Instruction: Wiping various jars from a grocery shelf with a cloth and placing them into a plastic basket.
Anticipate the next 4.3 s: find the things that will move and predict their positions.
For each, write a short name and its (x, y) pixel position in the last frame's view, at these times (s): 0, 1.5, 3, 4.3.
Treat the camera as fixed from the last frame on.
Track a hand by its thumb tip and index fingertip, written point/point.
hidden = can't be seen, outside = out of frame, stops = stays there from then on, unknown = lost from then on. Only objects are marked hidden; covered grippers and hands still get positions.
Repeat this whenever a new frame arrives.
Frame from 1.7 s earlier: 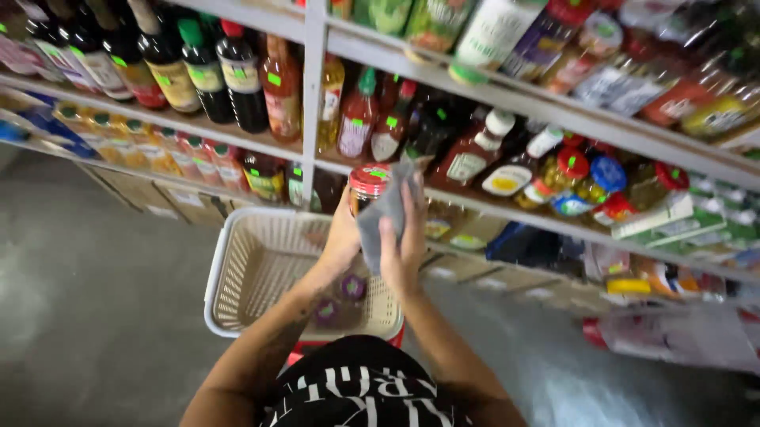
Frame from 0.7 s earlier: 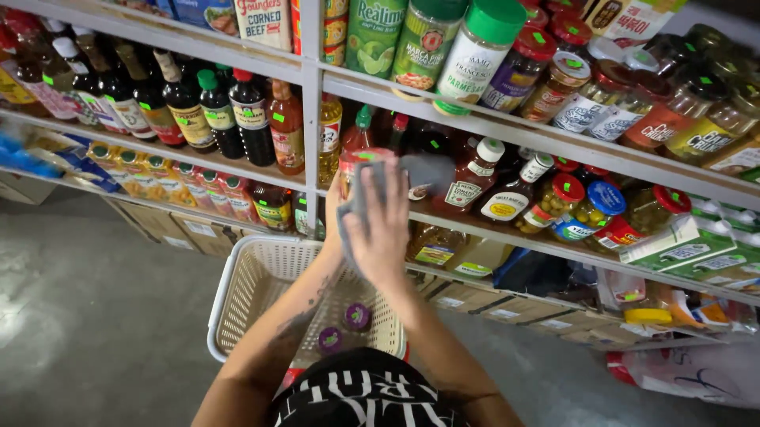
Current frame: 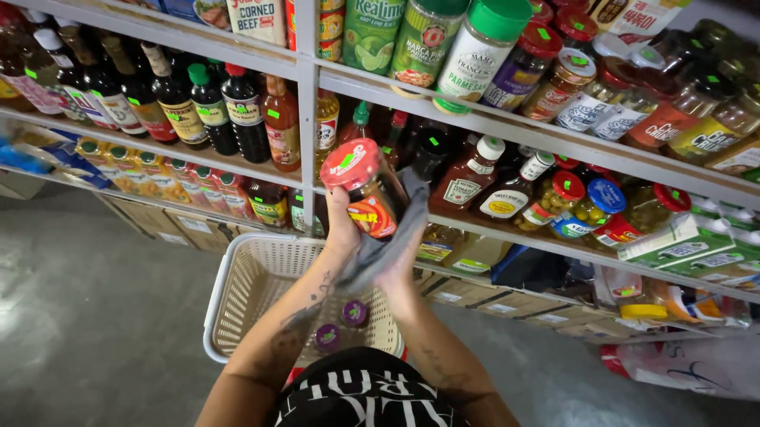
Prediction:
red-lidded Goober jar: (365, 190) (369, 199) (369, 189) (360, 169)
gray cleaning cloth: (389, 243) (405, 213) (402, 205) (415, 210)
left hand: (339, 185)/(346, 164) (360, 186)/(363, 164) (344, 175)/(368, 154) (351, 171)/(376, 157)
right hand: (419, 205)/(401, 174) (405, 173)/(389, 154) (420, 193)/(418, 167) (410, 171)/(403, 151)

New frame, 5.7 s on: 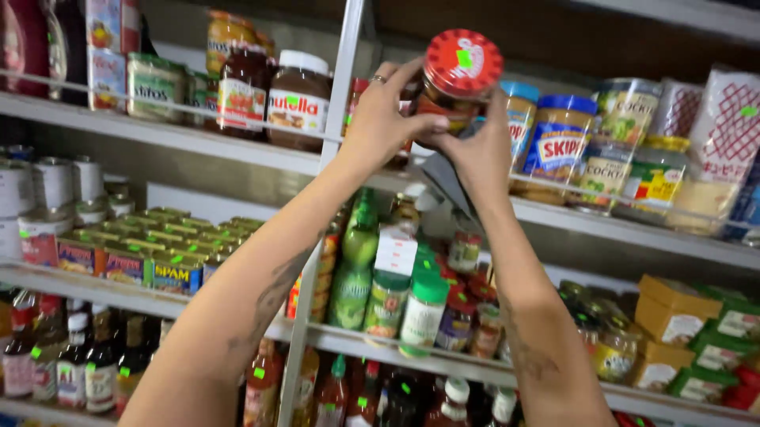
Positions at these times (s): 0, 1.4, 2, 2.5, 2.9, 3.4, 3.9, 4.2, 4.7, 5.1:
red-lidded Goober jar: (456, 81) (382, 132) (384, 134) (384, 136) hidden hidden hidden hidden hidden hidden
gray cleaning cloth: (444, 180) (424, 166) (421, 167) (424, 167) (475, 245) outside outside outside outside outside
purple-lidded Goober jar: outside outside outside outside outside outside outside outside outside (345, 409)
left hand: (444, 129)/(422, 62) (380, 135)/(373, 89) stops
right hand: (424, 129)/(479, 79) (397, 144)/(407, 142) (393, 154)/(405, 147) (413, 140)/(415, 138) (432, 261)/(434, 257) outside outside outside outside (408, 423)/(404, 408)

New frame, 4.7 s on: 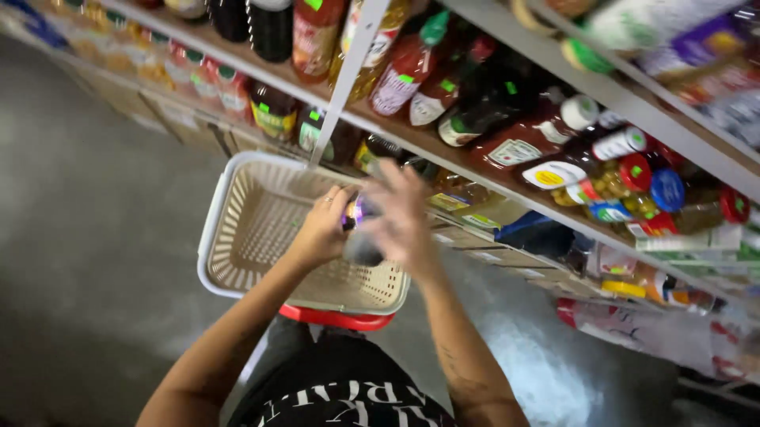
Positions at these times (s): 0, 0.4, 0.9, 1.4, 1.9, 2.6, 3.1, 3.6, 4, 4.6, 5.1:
gray cleaning cloth: (366, 241) (459, 198) (426, 194) (442, 238) (422, 201) (478, 224) (421, 263) (432, 243) (416, 268) (482, 243) (519, 298)
purple-lidded Goober jar: (355, 212) (420, 211) (445, 180) (462, 200) (428, 179) (484, 231) (463, 229) (434, 209) (483, 242) (469, 250) (639, 341)
left hand: (366, 235)/(355, 188) (392, 198)/(401, 161) (428, 175)/(427, 152) (436, 186)/(415, 144) (392, 166)/(405, 144) (454, 203)/(428, 151) (426, 207)/(421, 150) (428, 193)/(411, 156) (443, 210)/(429, 135) (451, 255)/(442, 168) (541, 279)/(530, 111)
right hand: (389, 204)/(388, 198) (482, 191)/(478, 167) (455, 178)/(467, 156) (486, 206)/(464, 172) (455, 184)/(465, 143) (506, 203)/(491, 174) (478, 182)/(442, 162) (473, 212)/(484, 182) (487, 205)/(471, 178) (533, 219)/(525, 190) (491, 266)/(628, 156)

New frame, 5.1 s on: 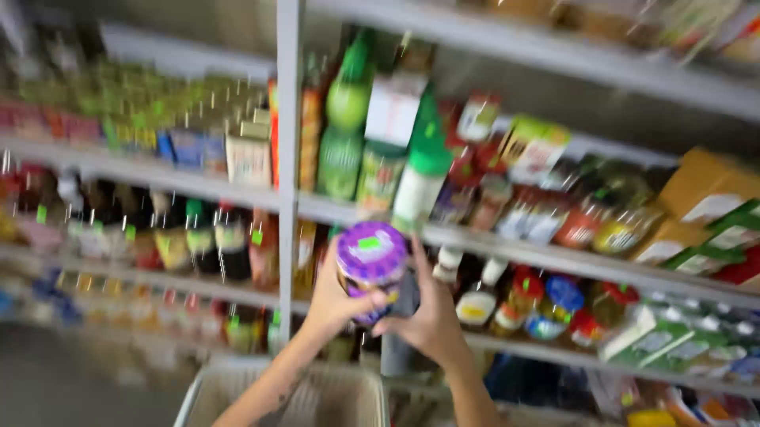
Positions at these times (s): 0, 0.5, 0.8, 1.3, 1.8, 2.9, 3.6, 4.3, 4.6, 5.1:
gray cleaning cloth: (400, 326) (500, 43) (468, 14) (462, 23) (462, 20) (445, 31) (485, 83) outside (339, 416) (328, 400)
purple-lidded Goober jar: (370, 270) outside outside outside outside hidden hidden hidden hidden hidden
purple-lidded Goober jar: outside outside outside outside outside outside outside outside outside (324, 422)
left hand: (387, 296)/(366, 228) outside outside outside outside outside unknown
right hand: (378, 310)/(416, 236) outside outside outside outside outside (502, 5)/outside (342, 408)/(350, 406) outside/(339, 399) (329, 416)/(324, 377)

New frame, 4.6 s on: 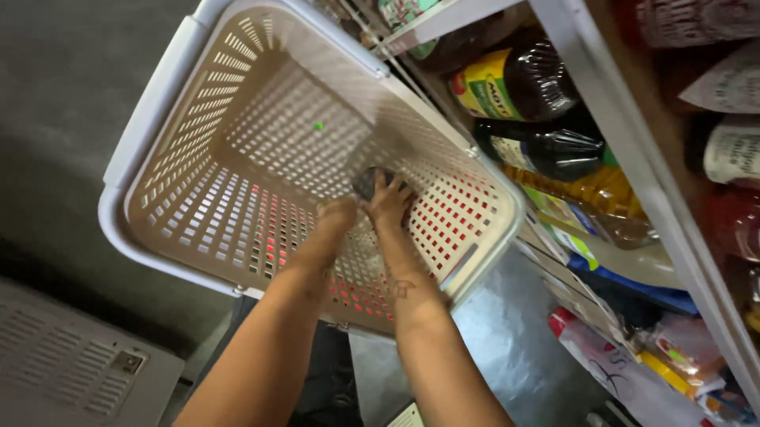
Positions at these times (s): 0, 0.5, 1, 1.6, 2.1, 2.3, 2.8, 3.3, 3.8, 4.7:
gray cleaning cloth: (369, 184) (378, 269) outside outside outside outside outside hidden outside outside
purple-lidded Goober jar: (364, 215) (356, 273) outside outside outside hidden hidden outside hidden hidden
left hand: (349, 207)/(349, 204) (340, 285)/(379, 212) outside/(664, 393) outside unknown
right hand: (357, 204)/(380, 167) (368, 288)/(392, 234) outside outside outside outside outside unknown

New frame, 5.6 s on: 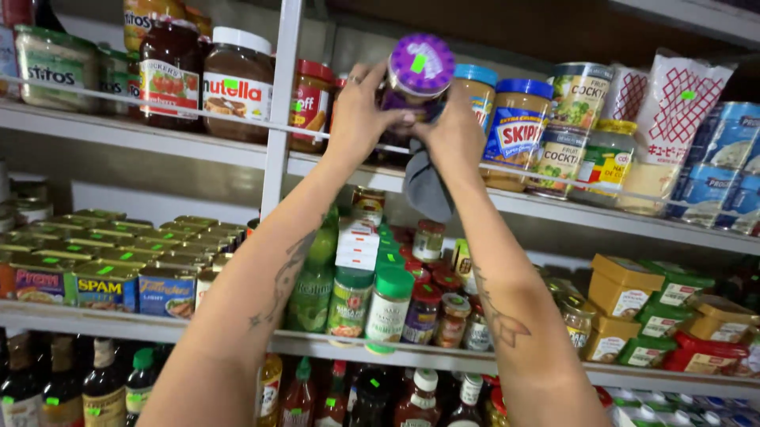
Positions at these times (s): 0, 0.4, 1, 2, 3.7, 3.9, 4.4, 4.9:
gray cleaning cloth: (426, 184) (424, 184) (427, 186) (426, 185) outside outside outside outside
purple-lidded Goober jar: (416, 85) (400, 120) (399, 129) (399, 133) hidden hidden hidden hidden
Skippy jar with light blue lid: (475, 104) (475, 104) (475, 104) (475, 104) (353, 388) outside outside outside
left hand: (409, 119)/(389, 60) (389, 116)/(381, 72) (389, 125)/(388, 87) (383, 124)/(390, 93) outside/(307, 365) outside outside outside
right hand: (402, 124)/(443, 79) (392, 137)/(428, 80) (400, 145)/(422, 87) (400, 150)/(423, 95) outside/(343, 349) outside outside outside

